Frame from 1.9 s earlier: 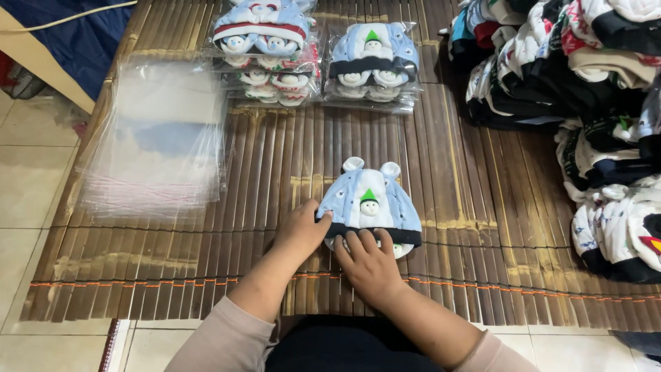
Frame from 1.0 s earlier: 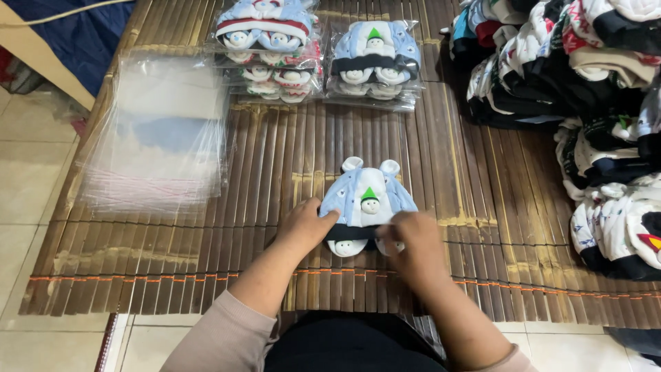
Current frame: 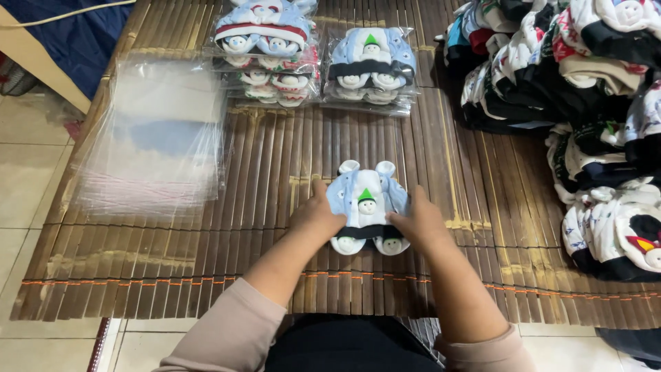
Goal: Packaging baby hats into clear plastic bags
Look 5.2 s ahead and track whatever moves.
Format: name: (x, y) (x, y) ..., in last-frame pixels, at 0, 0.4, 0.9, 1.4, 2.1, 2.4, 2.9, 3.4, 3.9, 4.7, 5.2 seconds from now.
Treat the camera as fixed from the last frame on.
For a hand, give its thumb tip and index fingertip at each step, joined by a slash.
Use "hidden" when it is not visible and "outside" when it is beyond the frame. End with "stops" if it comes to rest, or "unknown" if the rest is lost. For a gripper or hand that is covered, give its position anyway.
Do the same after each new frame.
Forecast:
light blue baby hat set with black brim: (368, 207) (358, 180) (363, 180) (384, 197) (425, 207) (427, 209) (430, 210) (430, 209) (428, 210) (437, 209) (371, 254)
clear plastic bag: hidden hidden hidden (152, 136) (299, 191) (328, 187) (329, 188) (332, 188) (331, 189) (329, 178) (331, 178)
left hand: (340, 214)/(325, 194) (356, 200)/(349, 190) (329, 194)/(321, 180) (177, 206)/(166, 187) (335, 235)/(328, 208) (380, 249)/(361, 216) (368, 262)/(362, 223) (348, 259)/(345, 236) (342, 264)/(344, 247) (333, 227)/(341, 213) (337, 222)/(347, 212)
right hand: (390, 215)/(409, 201) (370, 204)/(372, 182) (372, 215)/(380, 180) (397, 219)/(404, 191) (439, 231)/(450, 207) (441, 233)/(451, 208) (444, 234)/(455, 210) (443, 234)/(455, 209) (438, 231)/(450, 209) (448, 230)/(460, 208) (414, 272)/(397, 239)

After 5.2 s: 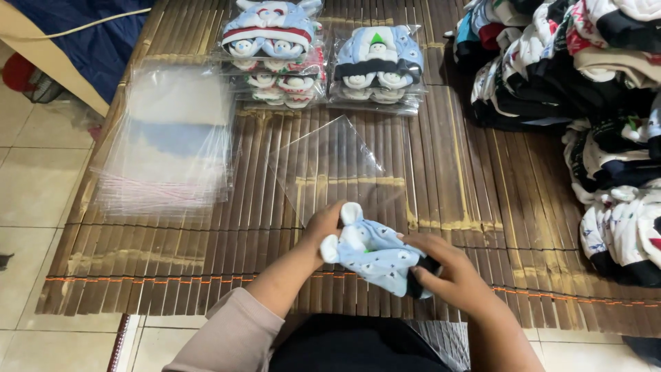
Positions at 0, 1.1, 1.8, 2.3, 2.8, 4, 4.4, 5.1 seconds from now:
light blue baby hat set with black brim: (377, 255) (381, 231) (378, 204) (378, 207) (369, 209) (365, 198) (367, 198) (375, 196)
clear plastic bag: (337, 178) (352, 178) (357, 175) (355, 181) (360, 185) (361, 178) (363, 178) (371, 177)
left hand: (344, 223)/(353, 212) (382, 231)/(387, 225) (382, 235)/(385, 221) (367, 254)/(380, 230) (346, 232)/(346, 221) (334, 235)/(329, 211) (337, 233)/(326, 197) (331, 213)/(336, 185)
right hand: (421, 273)/(404, 239) (399, 261)/(406, 230) (376, 258)/(393, 222) (387, 248)/(397, 227) (365, 273)/(369, 240) (376, 261)/(374, 242) (398, 237)/(410, 194) (423, 218)/(425, 207)

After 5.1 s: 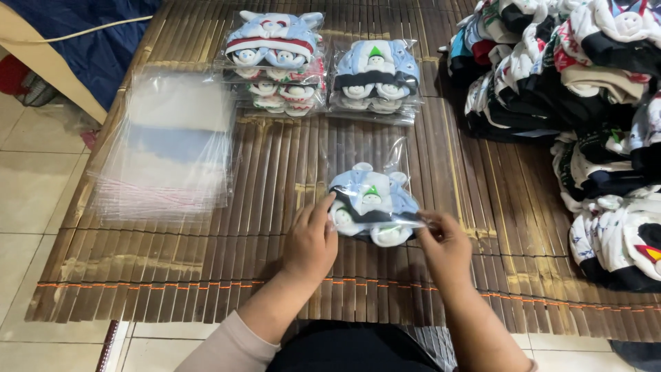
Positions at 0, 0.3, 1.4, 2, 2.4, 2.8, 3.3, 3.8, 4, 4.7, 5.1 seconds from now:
light blue baby hat set with black brim: (373, 205) (389, 186) (368, 190) (373, 202) (370, 203) stops
clear plastic bag: (370, 186) (389, 181) (368, 211) (369, 226) (367, 230) (368, 229) (365, 232) (365, 229) stops
left hand: (330, 220)/(336, 193) (335, 163)/(345, 153) (324, 261)/(333, 242) (367, 195)/(371, 170) (361, 205)/(360, 173) (360, 206)/(359, 176) (322, 216)/(312, 200) (316, 227)/(312, 231) (314, 228)/(313, 231) (314, 233)/(311, 233) (314, 228)/(312, 222)
right hand: (419, 226)/(421, 216) (452, 169)/(448, 169) (424, 279)/(418, 270) (375, 200)/(379, 179) (367, 208)/(370, 177) (367, 209)/(369, 178) (404, 227)/(410, 209) (415, 243)/(416, 237) (416, 246)/(417, 242) (415, 250)/(413, 245) (413, 246)/(412, 239)

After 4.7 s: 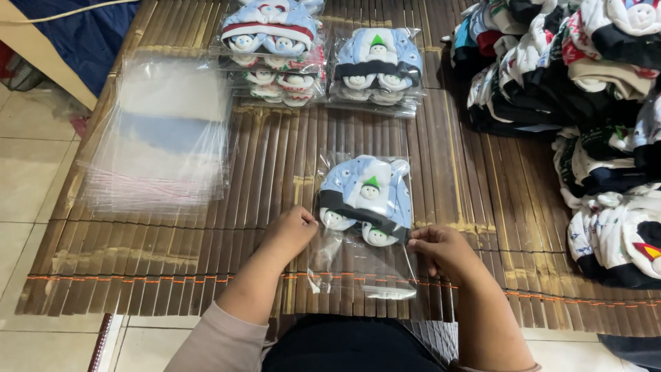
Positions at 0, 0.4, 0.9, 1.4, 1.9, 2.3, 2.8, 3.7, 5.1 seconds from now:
light blue baby hat set with black brim: (367, 198) (365, 197) (365, 194) (369, 190) (369, 188) (371, 198) (370, 206) (373, 210) (375, 217)
clear plastic bag: (365, 222) (362, 219) (363, 213) (366, 204) (369, 190) (371, 199) (369, 207) (371, 211) (375, 218)
left hand: (313, 226)/(309, 226) (312, 221)/(310, 215) (312, 224)/(304, 198) (319, 212)/(317, 186) (323, 210)/(332, 194) (322, 237)/(335, 221) (315, 235)/(312, 219) (304, 240)/(317, 206) (370, 215)/(372, 185)
right hand: (414, 244)/(412, 239) (412, 240)/(411, 232) (416, 235)/(418, 215) (422, 227)/(428, 196) (421, 225)/(422, 212) (420, 244)/(418, 239) (419, 253)/(425, 234) (418, 253)/(419, 240) (377, 214)/(377, 190)

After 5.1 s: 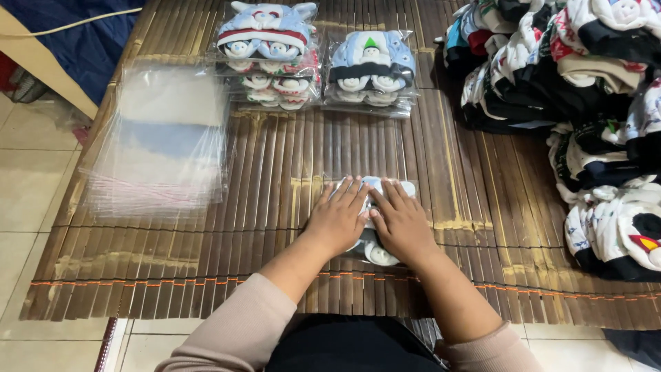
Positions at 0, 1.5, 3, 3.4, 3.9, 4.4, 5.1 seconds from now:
light blue baby hat set with black brim: (370, 217) (368, 221) (367, 227) (366, 213) (364, 212) (364, 222) (384, 136)
clear plastic bag: (370, 218) (368, 221) (367, 228) (365, 213) (363, 212) (363, 223) (383, 139)
left hand: (365, 215)/(366, 185) (363, 224)/(364, 192) (314, 233)/(296, 221) (316, 236)/(299, 212) (314, 237)/(309, 218) (316, 253)/(319, 234) (301, 253)/(306, 237)
right hand: (372, 214)/(371, 190) (368, 224)/(371, 196) (409, 242)/(423, 234) (411, 240)/(417, 232) (406, 230)/(414, 226) (406, 228)/(404, 232) (426, 144)/(428, 134)

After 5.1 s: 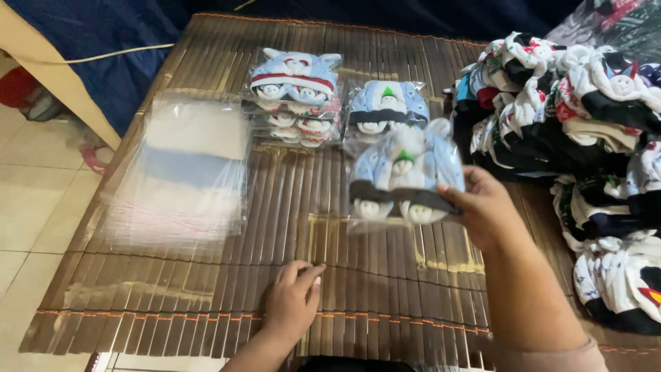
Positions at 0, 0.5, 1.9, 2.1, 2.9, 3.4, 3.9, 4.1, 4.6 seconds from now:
light blue baby hat set with black brim: (405, 176) (392, 99) (395, 94) stops
clear plastic bag: (404, 178) (391, 100) (395, 95) stops
white panda baby hat set: (628, 286) (628, 286) (628, 286) (652, 277) (559, 257) (475, 238) (372, 242) (371, 248) (377, 248)
left hand: (316, 285)/(322, 269) (310, 287)/(320, 272) (306, 283)/(320, 267) (307, 282)/(320, 265) (310, 281)/(321, 265) (312, 279)/(322, 265) (317, 283)/(322, 268) (315, 281)/(314, 267) (356, 278)/(360, 246)
right hand: (446, 186)/(446, 176) (418, 104)/(421, 101) outside outside unknown

